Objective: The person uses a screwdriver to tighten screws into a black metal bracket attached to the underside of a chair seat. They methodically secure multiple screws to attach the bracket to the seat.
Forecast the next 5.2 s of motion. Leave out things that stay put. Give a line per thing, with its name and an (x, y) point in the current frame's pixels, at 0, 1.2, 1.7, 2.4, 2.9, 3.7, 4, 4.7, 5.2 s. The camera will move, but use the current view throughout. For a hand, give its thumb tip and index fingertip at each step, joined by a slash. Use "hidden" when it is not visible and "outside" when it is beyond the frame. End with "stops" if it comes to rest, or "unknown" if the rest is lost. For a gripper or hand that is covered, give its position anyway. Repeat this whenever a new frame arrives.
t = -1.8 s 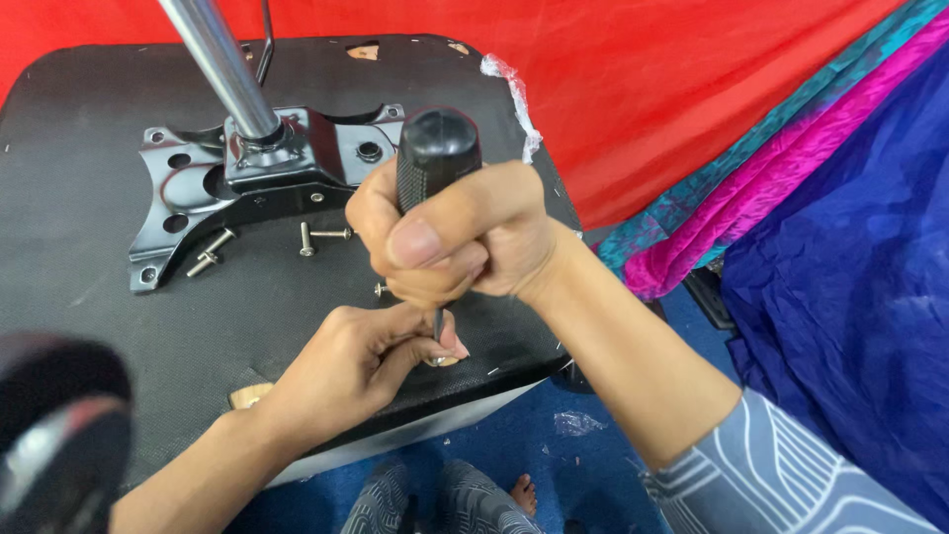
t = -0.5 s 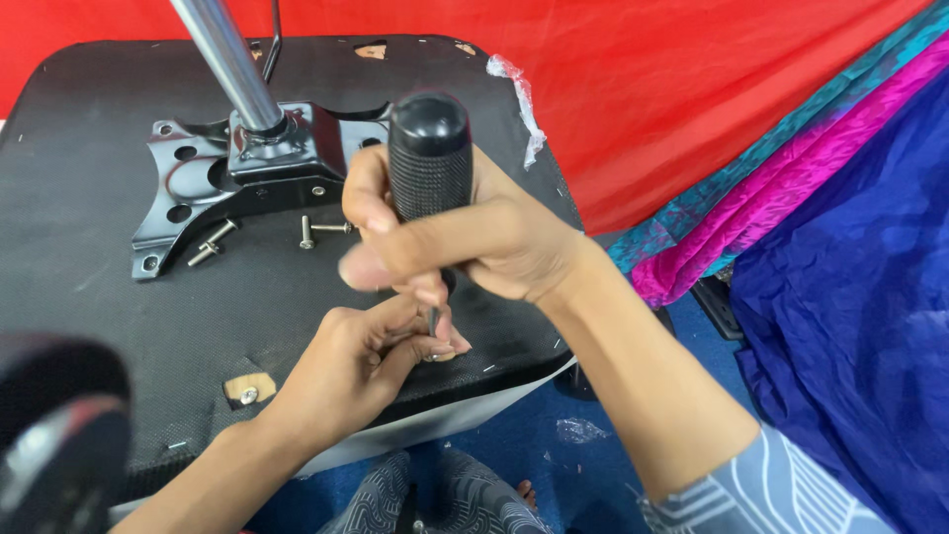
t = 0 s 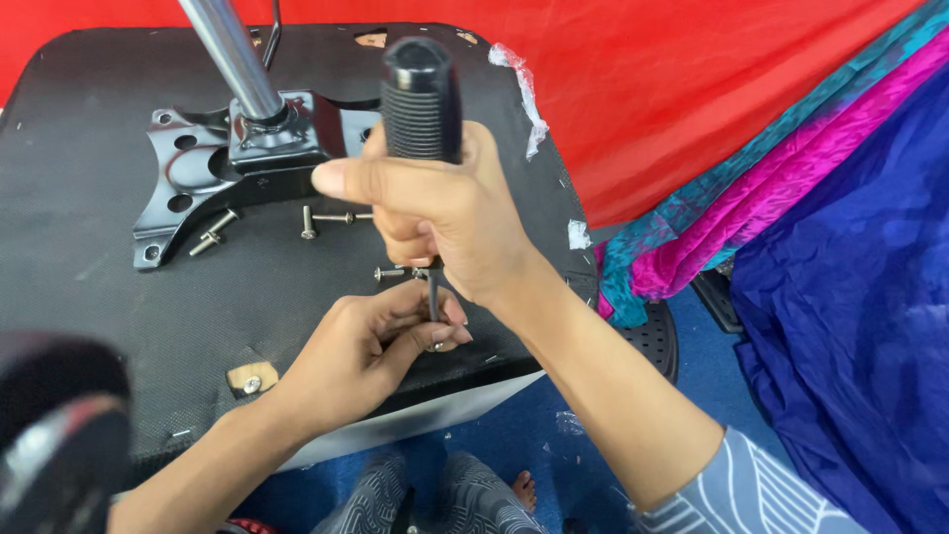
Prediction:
black-handled screwdriver: (424, 178) (398, 213) (437, 200) (458, 190) (466, 189) (435, 205) (442, 193) (426, 203) (437, 241)
left hand: (439, 333)/(453, 328) (440, 337)/(463, 324) (439, 333)/(460, 317) (318, 217)/(393, 225) outside/(574, 8) outside/(464, 129) (481, 113)/(476, 82) (449, 199)/(458, 74) (442, 274)/(443, 155)
right hand: (345, 178)/(398, 205) (365, 273)/(402, 254) (362, 170)/(404, 204) (438, 252)/(421, 186) (436, 265)/(442, 202) (431, 294)/(413, 243) (428, 280)/(426, 229) (434, 265)/(392, 229) (444, 322)/(405, 269)

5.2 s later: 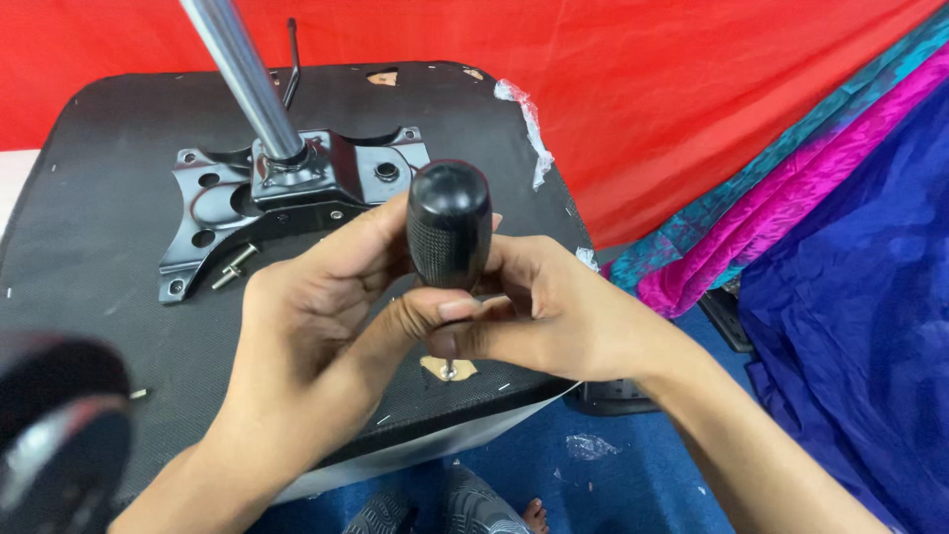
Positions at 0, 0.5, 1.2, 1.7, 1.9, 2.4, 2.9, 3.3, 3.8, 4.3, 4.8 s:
black-handled screwdriver: (449, 267) (441, 249) (403, 269) (442, 253) (460, 255) (428, 242) (194, 218) (254, 202) (454, 188) (428, 165) (611, 137)
silver screw: (427, 296) (427, 296) (427, 296) (427, 296) (427, 296) (427, 296) (427, 296) (465, 262) (571, 303) (558, 311) (555, 316)
left hand: (456, 302)/(456, 185) (461, 306)/(462, 154) (473, 245)/(441, 277) (505, 271)/(445, 215) (489, 286)/(482, 226) (465, 371)/(443, 265) (375, 281)/(378, 273) (416, 279)/(418, 268) (549, 292)/(553, 287) (525, 267)/(529, 266) (571, 342)/(561, 270)
right hand: (456, 347)/(416, 294) (454, 321)/(428, 281) (423, 352)/(420, 324) (435, 335)/(421, 249) (444, 318)/(415, 260) (397, 330)/(431, 274) (454, 286)/(444, 263) (460, 261)/(470, 250) (578, 300)/(572, 305) (564, 301)/(568, 309) (573, 212)/(572, 146)

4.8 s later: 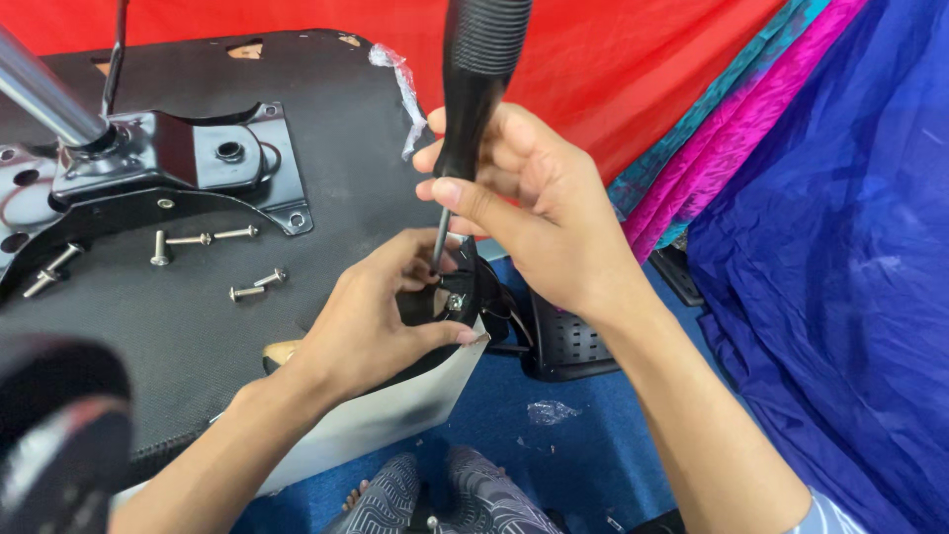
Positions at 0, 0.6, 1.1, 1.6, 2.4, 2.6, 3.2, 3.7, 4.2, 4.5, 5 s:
black-handled screwdriver: (469, 111) (494, 153) (487, 162) (464, 136) (479, 150) (485, 152) (472, 150) (488, 153) (458, 157) (458, 165) (462, 166)
left hand: (473, 327)/(458, 255) (457, 309)/(453, 282) (451, 310)/(464, 286) (454, 316)/(457, 283) (461, 319)/(462, 277) (461, 310)/(458, 274) (468, 295)/(474, 269) (468, 287)/(479, 262) stops
right hand: (439, 193)/(436, 124) (469, 217)/(465, 157) (469, 230)/(457, 174) (461, 195)/(432, 150) (479, 212)/(450, 155) (471, 220)/(454, 155) (469, 208)/(451, 136) (477, 211)/(460, 79) (474, 221)/(452, 105) (458, 232)/(445, 131) (448, 220)/(439, 122)

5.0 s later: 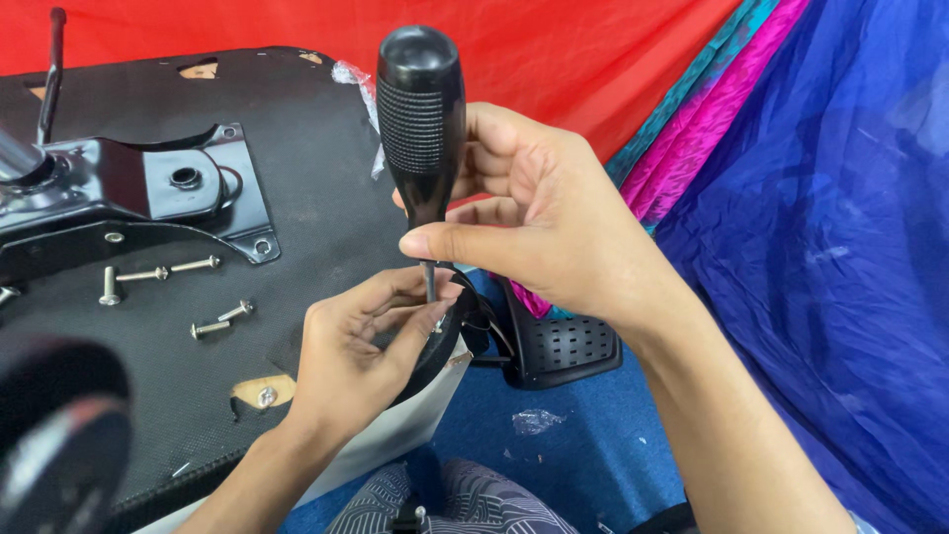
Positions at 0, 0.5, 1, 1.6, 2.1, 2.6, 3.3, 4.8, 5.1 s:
black-handled screwdriver: (424, 190) (420, 206) (413, 181) (427, 191) (442, 182) (442, 174) (446, 190) (440, 189) (448, 180)
left hand: (441, 312)/(446, 279) (442, 311)/(449, 296) (442, 306)/(453, 287) (449, 307)/(462, 292) (457, 315)/(450, 266) (444, 311)/(460, 292) (442, 314)/(461, 299) (450, 318)/(457, 288) (446, 311)/(462, 294)
right hand: (413, 249)/(396, 145) (432, 269)/(394, 172) (423, 260)/(385, 188) (404, 275)/(380, 190) (434, 239)/(393, 175) (440, 241)/(401, 147) (439, 264)/(408, 197) (436, 269)/(407, 196) (445, 253)/(395, 172)

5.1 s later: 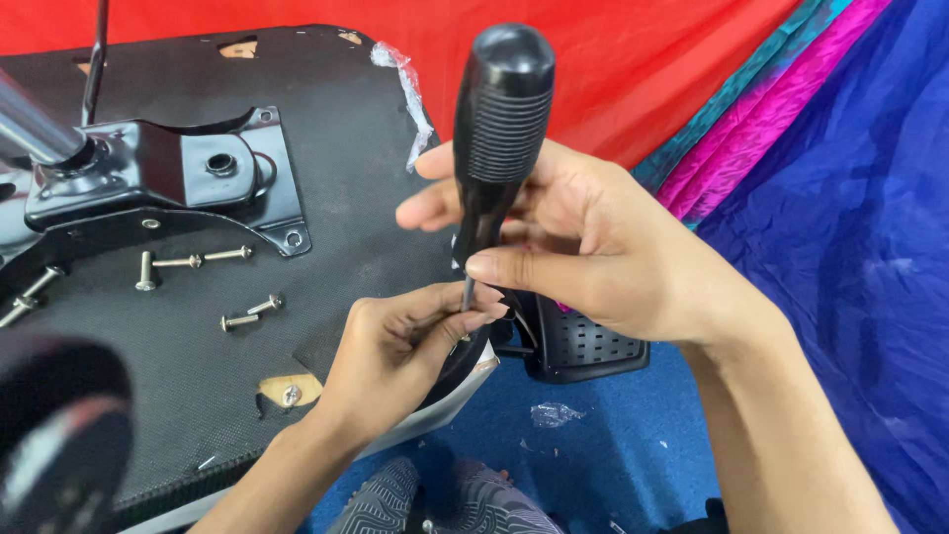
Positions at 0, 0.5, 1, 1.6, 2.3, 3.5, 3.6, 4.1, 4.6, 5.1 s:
black-handled screwdriver: (489, 193) (465, 199) (467, 190) (476, 195) (483, 191) (497, 231) (513, 227) (498, 221) (488, 202) (479, 194)
left hand: (472, 320)/(490, 302) (465, 324)/(485, 301) (472, 334)/(490, 291) (471, 338)/(481, 291) (466, 322)/(478, 294) (489, 328)/(498, 307) (491, 326)/(503, 306) (485, 327)/(495, 311) (484, 325)/(482, 280) (480, 323)/(488, 285)
right hand: (480, 271)/(433, 180) (446, 282)/(407, 196) (476, 264)/(428, 183) (478, 273)/(434, 182) (447, 274)/(445, 206) (474, 309)/(460, 228) (490, 307)/(462, 211) (459, 285)/(444, 204) (461, 275)/(444, 180) (463, 269)/(454, 205)

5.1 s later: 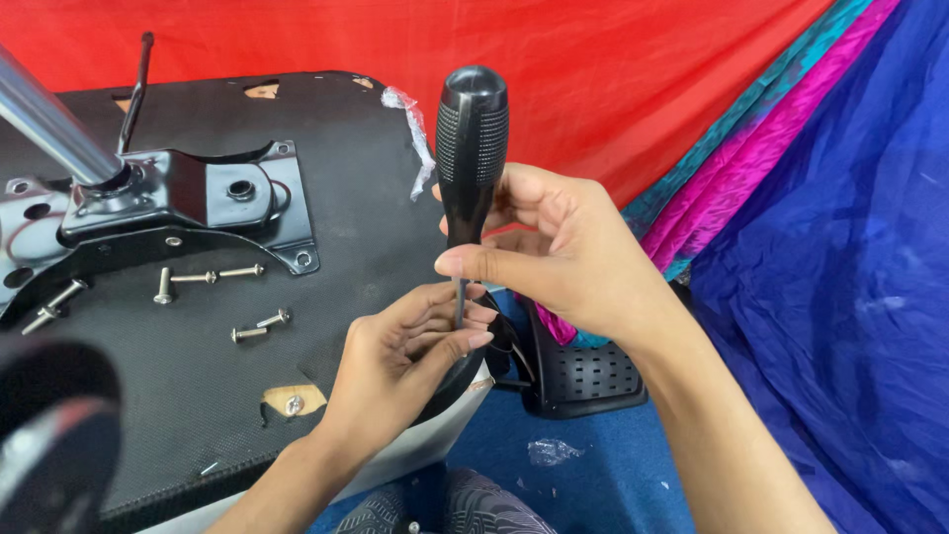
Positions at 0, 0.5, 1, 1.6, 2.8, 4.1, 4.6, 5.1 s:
black-handled screwdriver: (467, 208) (476, 211) (487, 221) (489, 218) (445, 229) (516, 223) (507, 219) (508, 227)
left hand: (471, 330)/(478, 296) (474, 335)/(481, 298) (477, 329)/(490, 314) (480, 324)/(498, 313) (489, 315)/(490, 300) (481, 320)/(471, 309) (490, 332)/(483, 308) (484, 329)/(497, 300)
right hand: (453, 274)/(445, 218) (468, 271)/(449, 168) (489, 272)/(458, 210) (445, 277)/(448, 227) (414, 280)/(424, 188) (470, 274)/(482, 230) (502, 267)/(484, 220) (513, 298)/(446, 203)

